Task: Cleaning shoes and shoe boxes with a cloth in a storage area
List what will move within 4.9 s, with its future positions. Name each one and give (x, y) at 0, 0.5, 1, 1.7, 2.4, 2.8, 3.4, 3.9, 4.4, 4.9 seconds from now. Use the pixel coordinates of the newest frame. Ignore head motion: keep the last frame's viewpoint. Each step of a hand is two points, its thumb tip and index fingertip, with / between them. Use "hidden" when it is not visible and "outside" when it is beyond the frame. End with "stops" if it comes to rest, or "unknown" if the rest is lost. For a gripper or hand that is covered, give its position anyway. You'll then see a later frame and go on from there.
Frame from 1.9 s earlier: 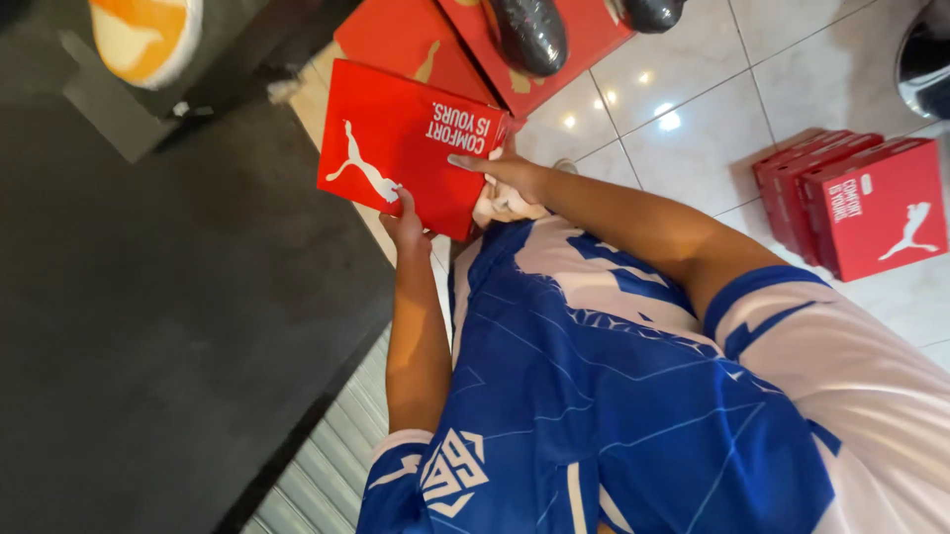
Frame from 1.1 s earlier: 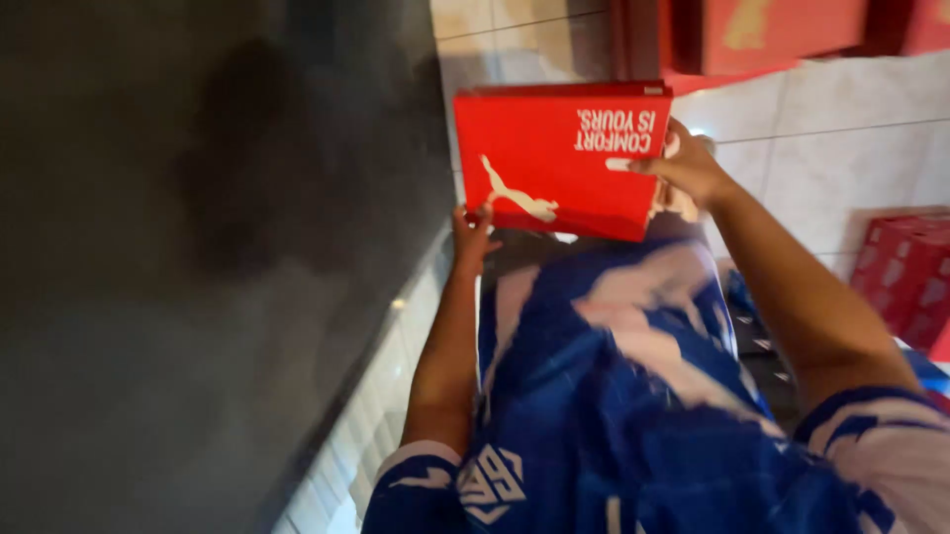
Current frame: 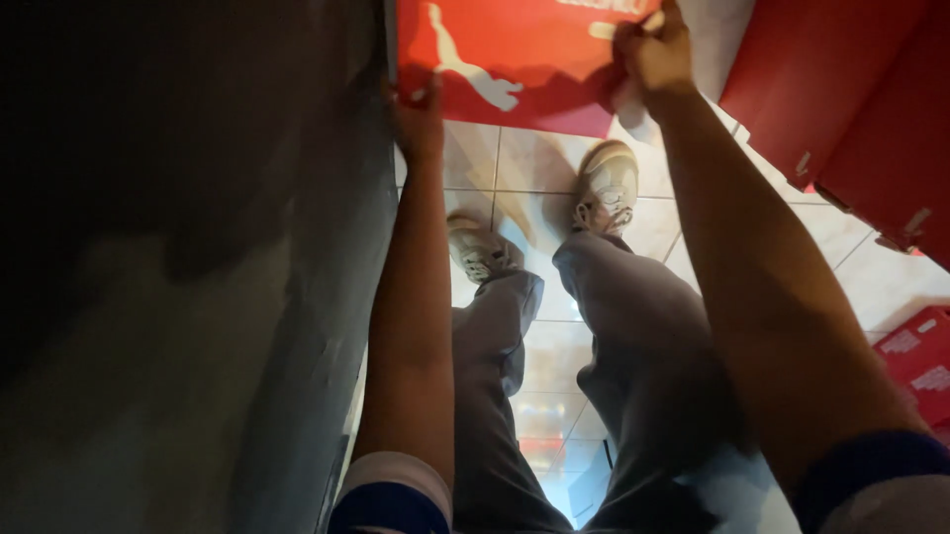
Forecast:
red Puma shoe box: (517, 52) outside (415, 72) stops
pale peach cloth: (629, 101) (653, 94) (630, 169) (698, 209) (945, 231) outside outside outside outside outside
left hand: (437, 79)/(397, 78) (473, 63)/(479, 56) (613, 178)/(615, 130) (679, 218)/(701, 192) outside outside outside outside outside (710, 123)/(690, 108)
right hand: (625, 36)/(640, 14) (658, 10)/(664, 27) (633, 196)/(671, 160) (709, 211)/(721, 184) outside outside outside outside outside outside

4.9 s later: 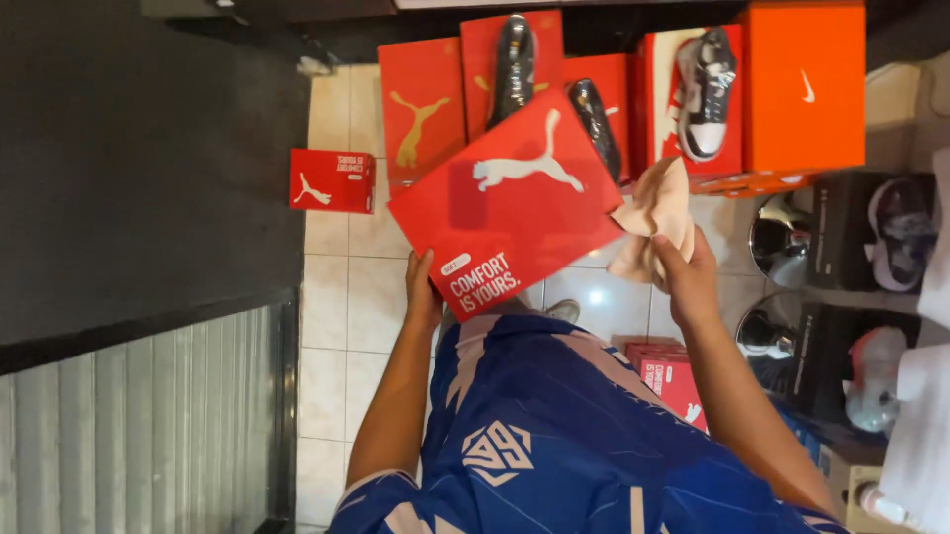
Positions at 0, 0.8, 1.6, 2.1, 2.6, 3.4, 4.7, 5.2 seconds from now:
red Puma shoe box: (508, 205) (420, 131) (405, 118) (410, 112) (411, 107) (413, 114) (412, 102) (403, 102)
pale peach cloth: (653, 220) (398, 126) (400, 53) (438, 44) (424, 137) (493, 44) (361, 184) (406, 196)
left hand: (430, 247)/(431, 243) (411, 187)/(413, 204) (436, 114)/(424, 79) (458, 106)/(452, 77) (395, 128)/(389, 114) (470, 42)/(475, 52) (372, 164)/(367, 173) (400, 189)/(398, 162)
right hand: (658, 239)/(667, 225) (396, 144)/(414, 122) (439, 185)/(445, 130) (443, 182)/(466, 115) (440, 180)/(423, 123) (434, 187)/(436, 137) (425, 178)/(428, 138) (417, 209)/(428, 203)

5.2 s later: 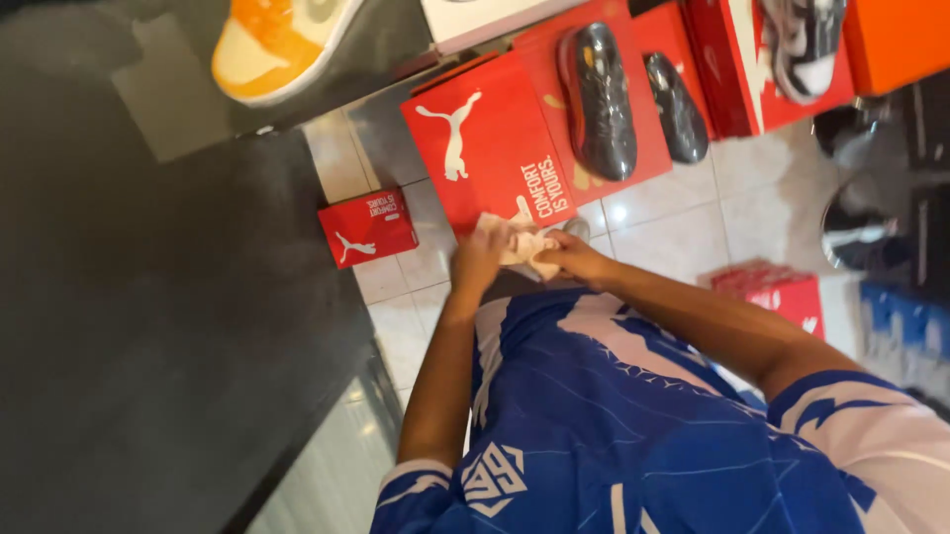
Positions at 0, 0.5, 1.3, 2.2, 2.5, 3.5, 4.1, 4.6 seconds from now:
red Puma shoe box: (487, 148) (501, 149) (482, 174) (483, 183) (481, 161) (447, 166) stops
pale peach cloth: (518, 245) (497, 260) (551, 201) (542, 109) (514, 113) (410, 125) (393, 116) (410, 136)
left hand: (513, 241)/(501, 214) (496, 205)/(481, 156) (453, 194)/(436, 174) (457, 191)/(431, 162) (452, 176)/(417, 159) (325, 181)/(362, 176) (326, 176)/(355, 171) (337, 177)/(355, 169)
right hand: (535, 255)/(536, 241) (505, 248)/(507, 241) (546, 177)/(547, 183) (537, 107)/(541, 101) (544, 176)/(548, 177) (382, 177)/(385, 140) (375, 178)/(370, 137) (403, 196)/(392, 165)

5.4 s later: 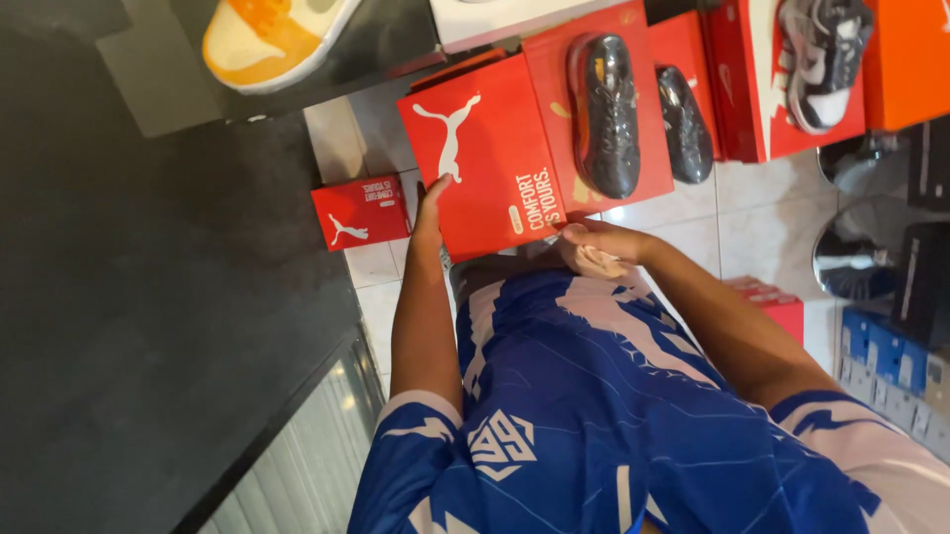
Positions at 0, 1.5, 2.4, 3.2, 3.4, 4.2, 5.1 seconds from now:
red Puma shoe box: (481, 157) (352, 245) (339, 221) (374, 204) stops
red Puma shoe box: (775, 317) (775, 317) (775, 317) (775, 317) (775, 317) (775, 317) (765, 336)
pale peach cloth: (597, 261) (419, 285) (401, 251) (378, 337) (390, 351) (768, 400) (793, 389)
left hand: (452, 161)/(426, 171) (359, 280)/(367, 280) (356, 255)/(358, 256) (382, 341)/(378, 317) (393, 343)/(393, 317) (767, 395)/(765, 371) (779, 304)/(763, 273)
right hand: (558, 226)/(558, 219) (395, 269)/(410, 255) (390, 237)/(397, 217) (368, 336)/(376, 302) (384, 366)/(404, 317) (756, 399)/(785, 391) (794, 392)/(795, 398)

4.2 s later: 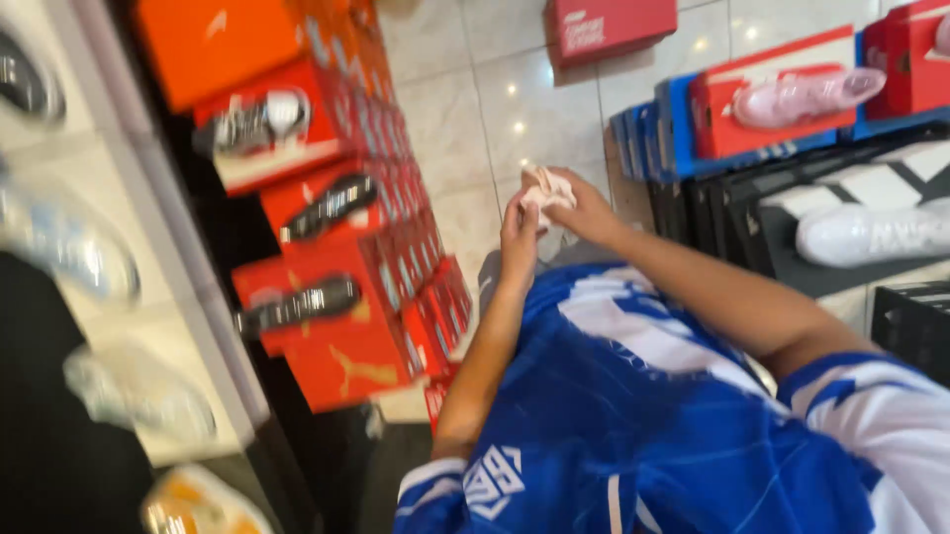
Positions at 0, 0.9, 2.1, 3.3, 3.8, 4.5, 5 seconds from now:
red Puma shoe box: (615, 22) (600, 58) (461, 143) (372, 315) (372, 323) (374, 333) (384, 323)
pale peach cloth: (546, 193) (664, 1) (436, 20) (323, 334) (331, 312) (295, 361) (315, 357)
left hand: (532, 206)/(522, 190) (553, 41)/(527, 52) (436, 240)/(423, 250) (417, 361)/(442, 366) (410, 379)/(402, 384) (402, 380)/(404, 385) (415, 369)/(406, 376)
right hand: (538, 213)/(541, 172) (667, 1)/outside (431, 26)/(435, 44) (360, 331)/(328, 340) (378, 322)/(344, 317) (288, 380)/(291, 354) (316, 367)/(313, 338)

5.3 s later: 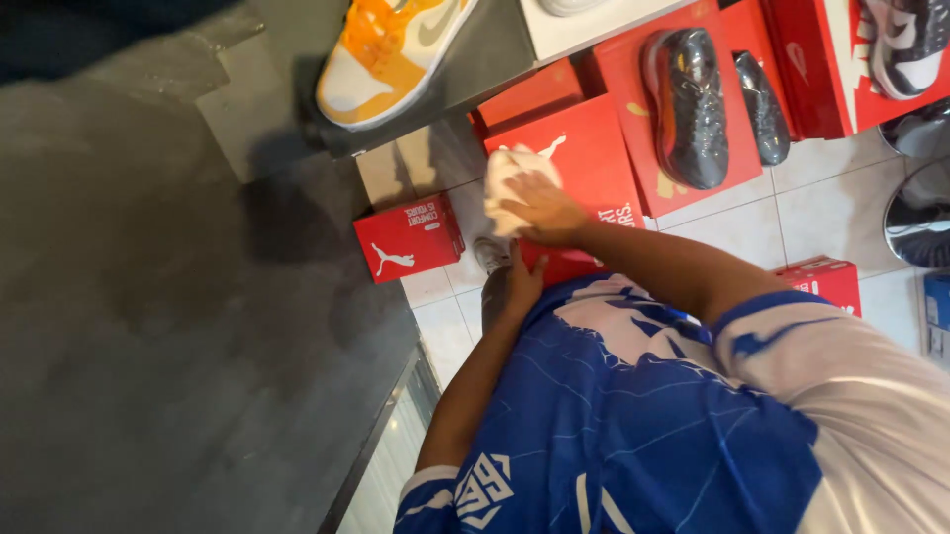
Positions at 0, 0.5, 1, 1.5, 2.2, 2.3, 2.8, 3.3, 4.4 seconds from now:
red Puma shoe box: (564, 188) (559, 191) (558, 187) (552, 185) (560, 178) (560, 178) (558, 187) (558, 181) (578, 212)
pale peach cloth: (517, 184) (589, 153) (622, 162) (628, 249) (539, 292) (542, 289) (492, 209) (505, 249) (531, 259)
left hand: (545, 253)/(511, 232) (537, 250)/(503, 231) (536, 247)/(501, 216) (531, 243)/(498, 213) (525, 278)/(512, 235) (543, 314)/(548, 265) (489, 180)/(502, 170) (513, 226)/(514, 215) (535, 261)/(514, 222)
right hand: (507, 219)/(493, 187) (561, 203)/(568, 154) (599, 149)/(632, 140) (605, 216)/(628, 210) (542, 290)/(537, 300) (542, 271)/(539, 274) (586, 246)/(638, 191) (591, 245)/(634, 191) (568, 311)/(594, 243)

